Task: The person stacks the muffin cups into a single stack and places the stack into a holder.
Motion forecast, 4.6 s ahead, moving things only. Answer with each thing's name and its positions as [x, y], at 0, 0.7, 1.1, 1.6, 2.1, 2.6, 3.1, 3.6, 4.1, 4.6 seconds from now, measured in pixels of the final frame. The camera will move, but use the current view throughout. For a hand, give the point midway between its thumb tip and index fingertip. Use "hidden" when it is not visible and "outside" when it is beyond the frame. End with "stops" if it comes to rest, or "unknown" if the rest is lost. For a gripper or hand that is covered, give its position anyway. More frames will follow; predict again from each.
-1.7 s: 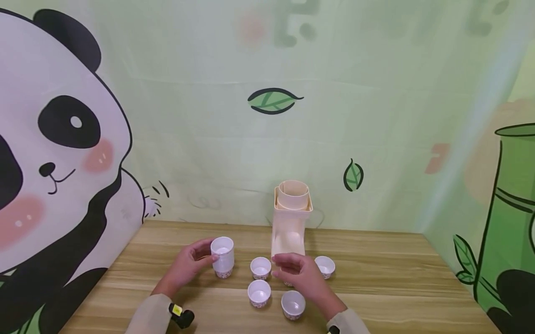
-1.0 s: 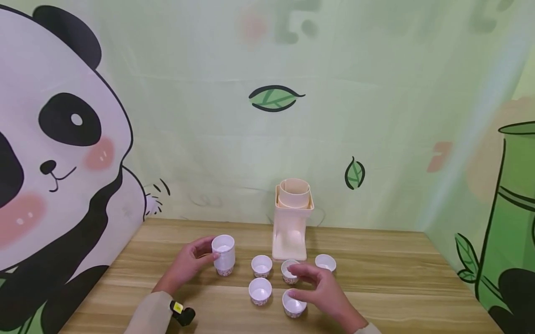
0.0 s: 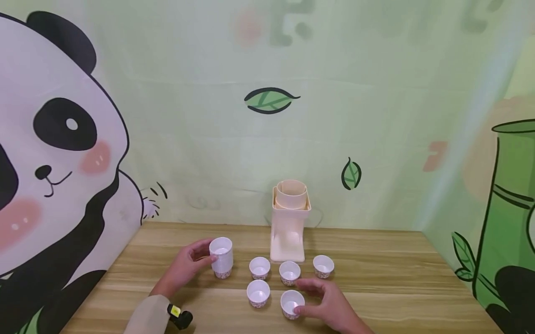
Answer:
white muffin cup: [292, 304] [292, 304] [292, 304] [292, 303] [292, 304] [290, 302] [288, 294] [281, 286] [274, 276] [265, 266]
right hand: [290, 286] [288, 290] [287, 291] [285, 291] [285, 292] [283, 290] [281, 282] [276, 274] [268, 265] [261, 256]

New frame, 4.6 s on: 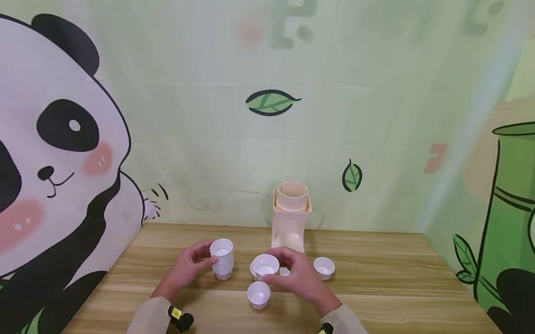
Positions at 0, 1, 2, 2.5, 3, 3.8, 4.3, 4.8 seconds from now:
white muffin cup: [266, 267] [240, 244] [225, 239] [222, 240] [222, 246] stops
right hand: [261, 258] [237, 236] [225, 232] [220, 233] [220, 237] stops

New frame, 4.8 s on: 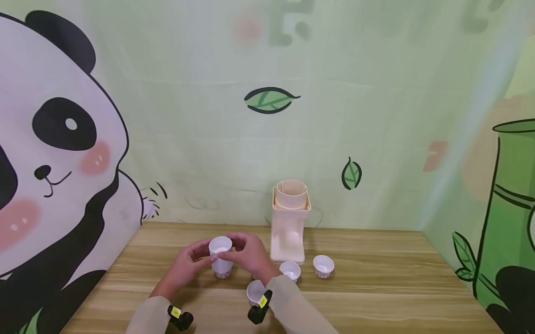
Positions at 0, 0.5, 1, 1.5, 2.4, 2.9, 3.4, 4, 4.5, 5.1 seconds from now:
right hand: [222, 238] [232, 237] [247, 240] [265, 243] [296, 253] [310, 251] [314, 253] stops

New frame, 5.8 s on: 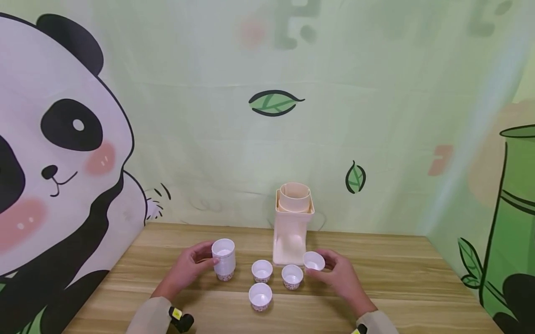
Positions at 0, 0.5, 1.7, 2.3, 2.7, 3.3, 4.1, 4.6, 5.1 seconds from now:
white muffin cup: [313, 263] [305, 258] [278, 249] [260, 247] [248, 244] [233, 240] [224, 238] [223, 245] [224, 248]
right hand: [303, 252] [296, 248] [271, 241] [255, 239] [244, 236] [230, 232] [222, 231] [220, 237] [221, 240]

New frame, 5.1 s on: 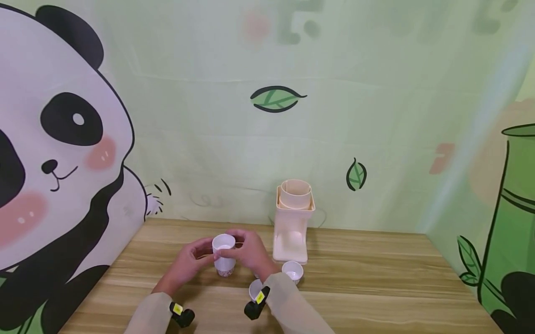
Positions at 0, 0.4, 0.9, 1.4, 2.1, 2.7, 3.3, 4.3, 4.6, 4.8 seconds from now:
right hand: [221, 237] [221, 237] [222, 237] [227, 237] [247, 235] [270, 241] [283, 254] [284, 262] stops

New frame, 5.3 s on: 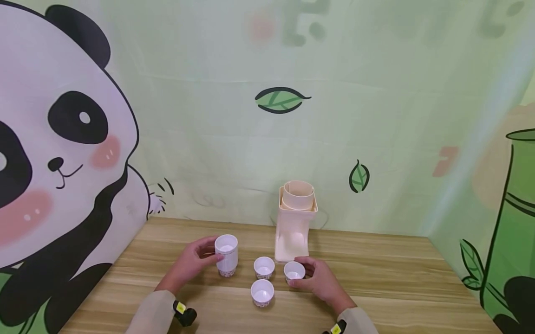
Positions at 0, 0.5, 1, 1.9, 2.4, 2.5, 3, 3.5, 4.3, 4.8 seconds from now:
white muffin cup: [294, 273] [294, 273] [293, 269] [285, 258] [272, 250] [269, 248] [257, 243] [245, 237] [229, 233] [227, 236]
right hand: [287, 263] [287, 263] [285, 259] [277, 249] [266, 242] [264, 240] [253, 235] [242, 229] [227, 225] [224, 228]

